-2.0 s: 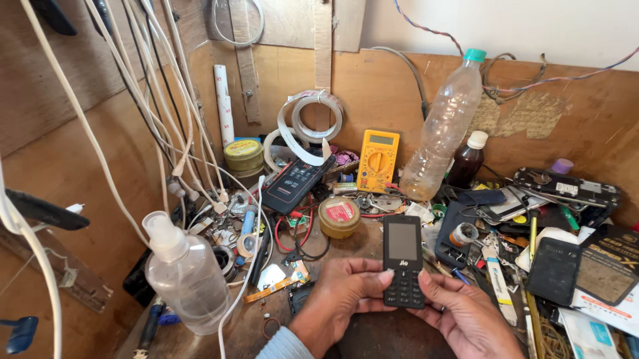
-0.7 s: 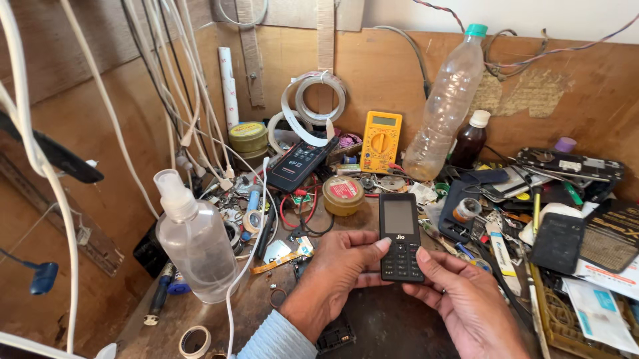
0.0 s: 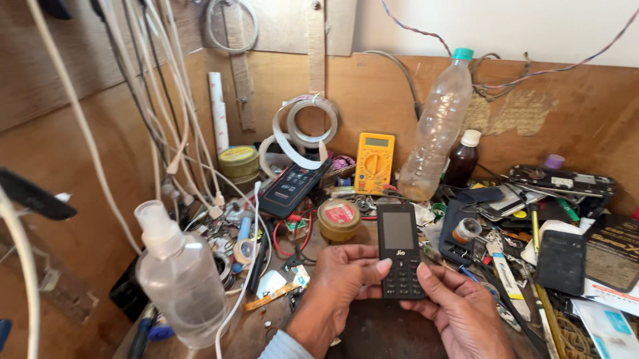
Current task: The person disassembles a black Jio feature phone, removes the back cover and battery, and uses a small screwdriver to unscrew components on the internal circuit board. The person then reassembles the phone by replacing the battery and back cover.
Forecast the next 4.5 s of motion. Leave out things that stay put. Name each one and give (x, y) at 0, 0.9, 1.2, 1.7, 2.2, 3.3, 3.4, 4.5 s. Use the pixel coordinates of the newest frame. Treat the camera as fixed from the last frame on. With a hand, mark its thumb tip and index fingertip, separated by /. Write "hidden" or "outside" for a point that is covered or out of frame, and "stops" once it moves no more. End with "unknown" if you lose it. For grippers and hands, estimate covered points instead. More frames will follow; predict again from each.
black Jio feature phone: (399, 251) (403, 258) (403, 258) (387, 265) (404, 283) (389, 267) (376, 248) (365, 245)
black phone back housing frame: (304, 308) (304, 308) (304, 308) (304, 308) (304, 308) (304, 308) (313, 306) (421, 285)
left hand: (388, 262)/(384, 255) (389, 273)/(389, 260) (389, 254)/(381, 229) (363, 242)/(390, 239) (399, 264)/(408, 258) (373, 228)/(393, 238) (346, 221)/(378, 226) (350, 227)/(368, 221)
right hand: (427, 272)/(416, 268) (432, 275)/(417, 271) (420, 273)/(424, 266) (433, 269)/(432, 264) (414, 236)/(408, 249) (436, 264)/(443, 261) (410, 292)/(427, 286) (437, 285)/(450, 289)

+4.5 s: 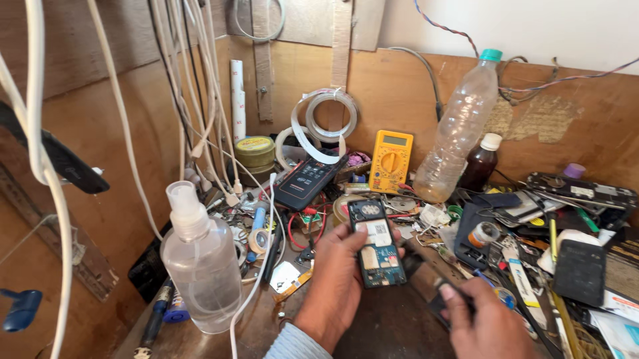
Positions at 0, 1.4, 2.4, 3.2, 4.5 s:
black Jio feature phone: (376, 243) (399, 275) (402, 269) (412, 287) (410, 287)
black phone back housing frame: (435, 286) (416, 253) (396, 264) (405, 279) (401, 277)
left hand: (363, 224)/(381, 219) (377, 249)/(391, 241) (372, 246)/(391, 239) (404, 248)/(406, 240) (405, 248)/(409, 238)
right hand: (445, 289)/(458, 293) (420, 282)/(439, 263) (397, 298)/(427, 267) (428, 238)/(422, 243) (434, 244)/(423, 247)

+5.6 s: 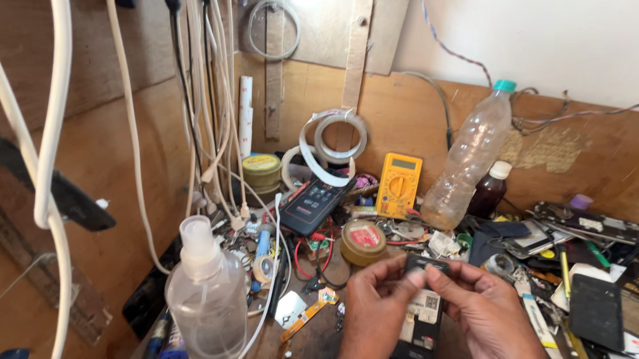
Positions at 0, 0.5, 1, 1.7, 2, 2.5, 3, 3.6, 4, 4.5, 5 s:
black Jio feature phone: (421, 311) (434, 304) (426, 306) (414, 292) (413, 293) (419, 289) (434, 299) (439, 303) (425, 286) (412, 277) (401, 279)
black phone back housing frame: (421, 311) (434, 304) (426, 306) (414, 292) (413, 293) (419, 289) (434, 299) (439, 303) (425, 286) (412, 277) (401, 279)
left hand: (417, 277)/(410, 260) (425, 296)/(423, 279) (416, 293)/(411, 282) (392, 276)/(402, 271) (389, 276)/(400, 272) (404, 284)/(408, 284) (421, 333)/(429, 301) (426, 331)/(430, 300) (422, 309)/(424, 293) (411, 306)/(409, 281) (402, 304)/(405, 288)
right hand: (436, 274)/(431, 266) (439, 271)/(432, 264) (417, 265)/(415, 258) (439, 290)/(428, 291) (438, 290)/(427, 288) (445, 292)/(433, 288) (451, 259)/(440, 259) (434, 260)/(432, 256) (442, 284)/(437, 285) (425, 305)/(426, 301) (425, 300)/(419, 301)

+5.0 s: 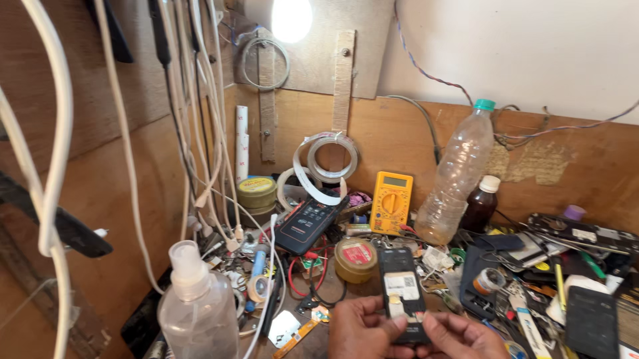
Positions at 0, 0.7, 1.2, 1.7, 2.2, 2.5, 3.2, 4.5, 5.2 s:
black Jio feature phone: (402, 295) (402, 302) (409, 316) (411, 322) (402, 319) (407, 319) (407, 317) (417, 333) (415, 326)
black phone back housing frame: (402, 295) (402, 302) (409, 316) (411, 322) (402, 319) (407, 319) (407, 317) (417, 333) (415, 326)
left hand: (402, 321)/(405, 305) (382, 285)/(387, 273) (397, 303)/(397, 283) (405, 323)/(391, 287) (398, 317)/(390, 287) (401, 320)/(392, 283) (404, 293)/(381, 259) (403, 306)/(397, 302) (394, 292)/(388, 304)
right hand: (428, 317)/(423, 318) (424, 329)/(422, 325) (425, 322)/(432, 325) (428, 327)/(429, 324) (444, 312)/(426, 324) (431, 318)/(427, 320) (430, 329)/(436, 316) (426, 315)/(432, 313) (444, 301)/(430, 307)

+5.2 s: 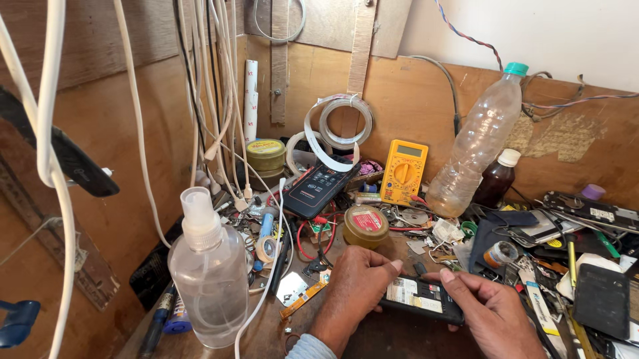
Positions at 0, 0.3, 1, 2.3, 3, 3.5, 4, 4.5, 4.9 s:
black Jio feature phone: (417, 297) (419, 299) (418, 297) (417, 291) (408, 286) (408, 291) (423, 282) (424, 282) (429, 283)
black phone back housing frame: (417, 297) (419, 299) (418, 297) (417, 291) (408, 286) (408, 291) (423, 282) (424, 282) (429, 283)
left hand: (399, 264)/(392, 275) (410, 271)/(408, 265) (413, 268)/(402, 265) (405, 283)/(408, 270) (391, 274)/(396, 262) (397, 277)/(397, 267) (416, 309)/(417, 292) (411, 315)/(415, 288) (417, 314)/(420, 288)
right hand: (448, 275)/(433, 280) (435, 279)/(428, 275) (427, 281)/(430, 280) (444, 265)/(430, 263) (437, 269)/(422, 266) (425, 282)/(421, 277) (445, 275)/(439, 270) (423, 281)/(426, 270) (426, 280)/(429, 270)

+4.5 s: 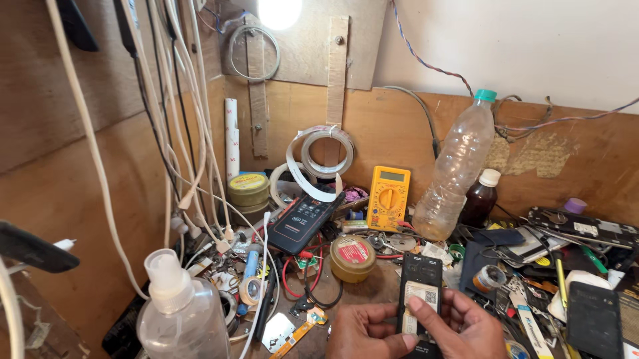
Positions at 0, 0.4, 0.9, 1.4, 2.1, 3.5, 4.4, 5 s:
black Jio feature phone: (419, 305) (425, 307) (415, 302) (416, 297) (392, 286) (399, 347) (396, 328) (399, 334)
black phone back housing frame: (419, 305) (425, 307) (415, 302) (416, 297) (392, 286) (399, 347) (396, 328) (399, 334)
left hand: (408, 342)/(410, 312) (413, 341)/(415, 313) (408, 331)/(412, 311) (405, 313)/(410, 307) (383, 285)/(383, 282) (408, 299)/(411, 293) (409, 288)/(409, 290) (411, 296)/(409, 292)
right hand: (419, 304)/(421, 291) (421, 303)/(424, 291) (415, 319)/(420, 294) (435, 304)/(430, 290) (465, 290)/(449, 279) (451, 310)/(459, 306) (427, 274)/(425, 276) (407, 273)/(406, 274)

